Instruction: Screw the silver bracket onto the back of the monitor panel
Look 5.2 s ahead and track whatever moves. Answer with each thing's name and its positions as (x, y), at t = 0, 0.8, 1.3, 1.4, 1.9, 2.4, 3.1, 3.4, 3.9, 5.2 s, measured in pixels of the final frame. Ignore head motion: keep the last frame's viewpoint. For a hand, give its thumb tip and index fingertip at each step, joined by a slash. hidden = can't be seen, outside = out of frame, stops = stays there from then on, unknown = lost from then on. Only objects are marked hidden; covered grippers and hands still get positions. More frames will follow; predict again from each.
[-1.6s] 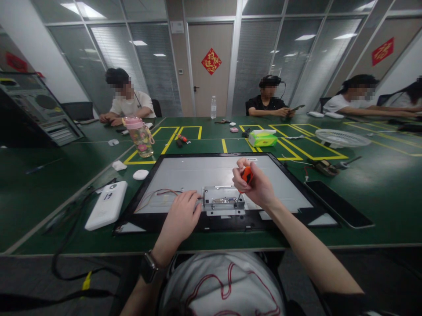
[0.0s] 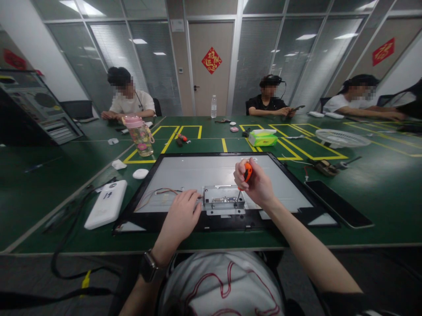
right hand: (249, 157)/(245, 173) (249, 159)/(244, 177) (246, 161)/(240, 175) (246, 160)/(240, 176) (249, 166)/(243, 173) (248, 163)/(246, 173) (245, 169)/(241, 177) (248, 164)/(247, 181) (249, 165)/(245, 175) (250, 163)/(248, 176)

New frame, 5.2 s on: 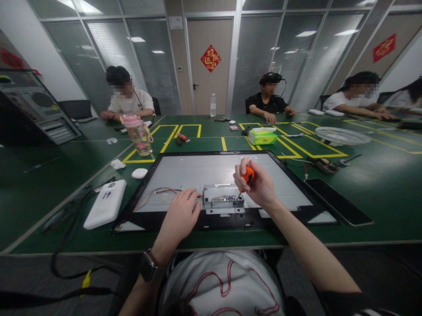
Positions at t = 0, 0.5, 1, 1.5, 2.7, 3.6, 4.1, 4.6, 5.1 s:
orange and black screwdriver: (247, 179) (245, 179) (245, 180) (245, 179) (240, 179) stops
right hand: (249, 161)/(247, 175) (248, 164)/(248, 172) (250, 160)/(245, 174) (253, 160)/(241, 170) (232, 171)/(234, 169) (239, 171)/(230, 165) (240, 164)/(236, 166) (237, 171)/(234, 174) (243, 166)/(237, 173)

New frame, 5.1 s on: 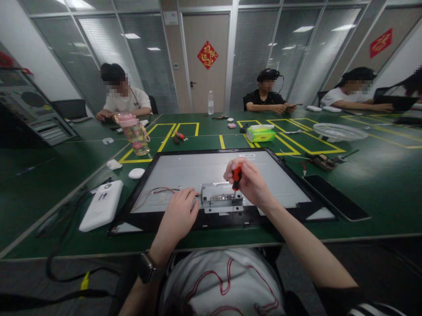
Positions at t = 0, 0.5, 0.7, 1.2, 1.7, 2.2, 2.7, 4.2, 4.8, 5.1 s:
right hand: (241, 164)/(235, 171) (230, 171)/(228, 163) (237, 168)/(229, 165) (239, 165)/(235, 165) (245, 159)/(233, 155) (232, 168)/(236, 164) (243, 160)/(235, 158) (245, 159)/(241, 161) (242, 162)/(234, 159) (237, 165)/(235, 162)

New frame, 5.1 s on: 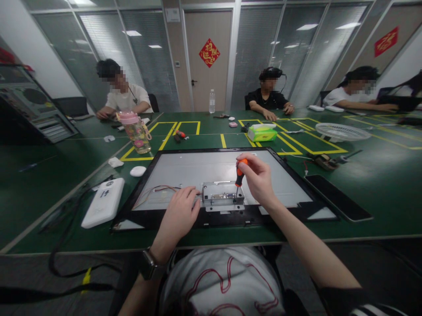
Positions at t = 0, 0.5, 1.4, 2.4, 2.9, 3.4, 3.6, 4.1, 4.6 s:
right hand: (239, 164)/(237, 161) (247, 158)/(239, 158) (245, 160)/(238, 161) (243, 161)/(239, 163) (247, 159)/(238, 163) (249, 157)/(238, 159) (246, 160)/(243, 168) (248, 157)/(240, 161) (248, 158)/(240, 159)

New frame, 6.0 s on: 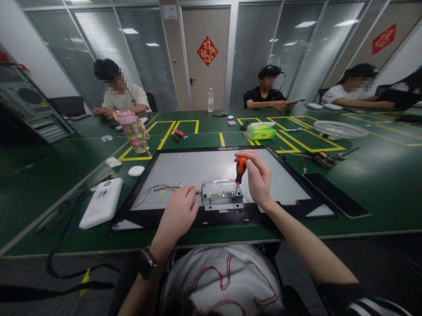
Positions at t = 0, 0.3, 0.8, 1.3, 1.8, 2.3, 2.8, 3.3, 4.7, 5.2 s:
orange and black screwdriver: (239, 175) (240, 176) (237, 176) (233, 176) (236, 176) (228, 175) (224, 178) (228, 178) (234, 171) (235, 170)
left hand: (197, 198)/(200, 194) (197, 199)/(200, 194) (197, 199)/(200, 194) (197, 198)/(199, 194) (197, 199)/(200, 194) (197, 199)/(199, 194) (197, 199)/(199, 194) (197, 199)/(200, 194) (203, 204)/(210, 204) (205, 206)/(211, 204)
right hand: (247, 161)/(236, 158) (233, 166)/(236, 161) (233, 169)/(232, 159) (233, 171)/(227, 160) (238, 168)/(233, 156) (234, 165)/(235, 155) (228, 170)/(228, 160) (233, 171)/(235, 161) (244, 158)/(247, 149) (244, 154)/(245, 153)

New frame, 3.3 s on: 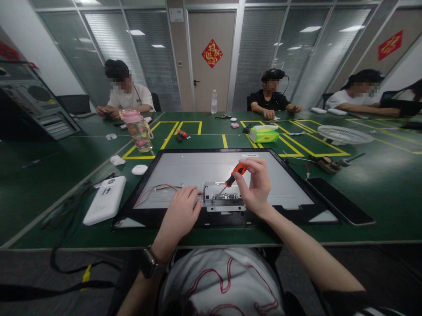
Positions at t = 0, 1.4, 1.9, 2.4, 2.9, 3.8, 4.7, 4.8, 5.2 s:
orange and black screwdriver: (231, 180) (237, 173) (238, 172) (234, 173) (235, 173) (230, 178) (221, 180) (221, 179) (217, 177)
left hand: (199, 199)/(202, 194) (205, 205)/(213, 205) (208, 207)/(213, 205) (209, 209)/(215, 205) stops
right hand: (237, 173)/(239, 163) (248, 160)/(251, 152) (247, 157)/(249, 155) (245, 158)/(247, 153) (244, 160)/(246, 153) (237, 167)/(239, 158) (228, 175)/(222, 164) (225, 174)/(220, 163) (222, 168)/(212, 160)

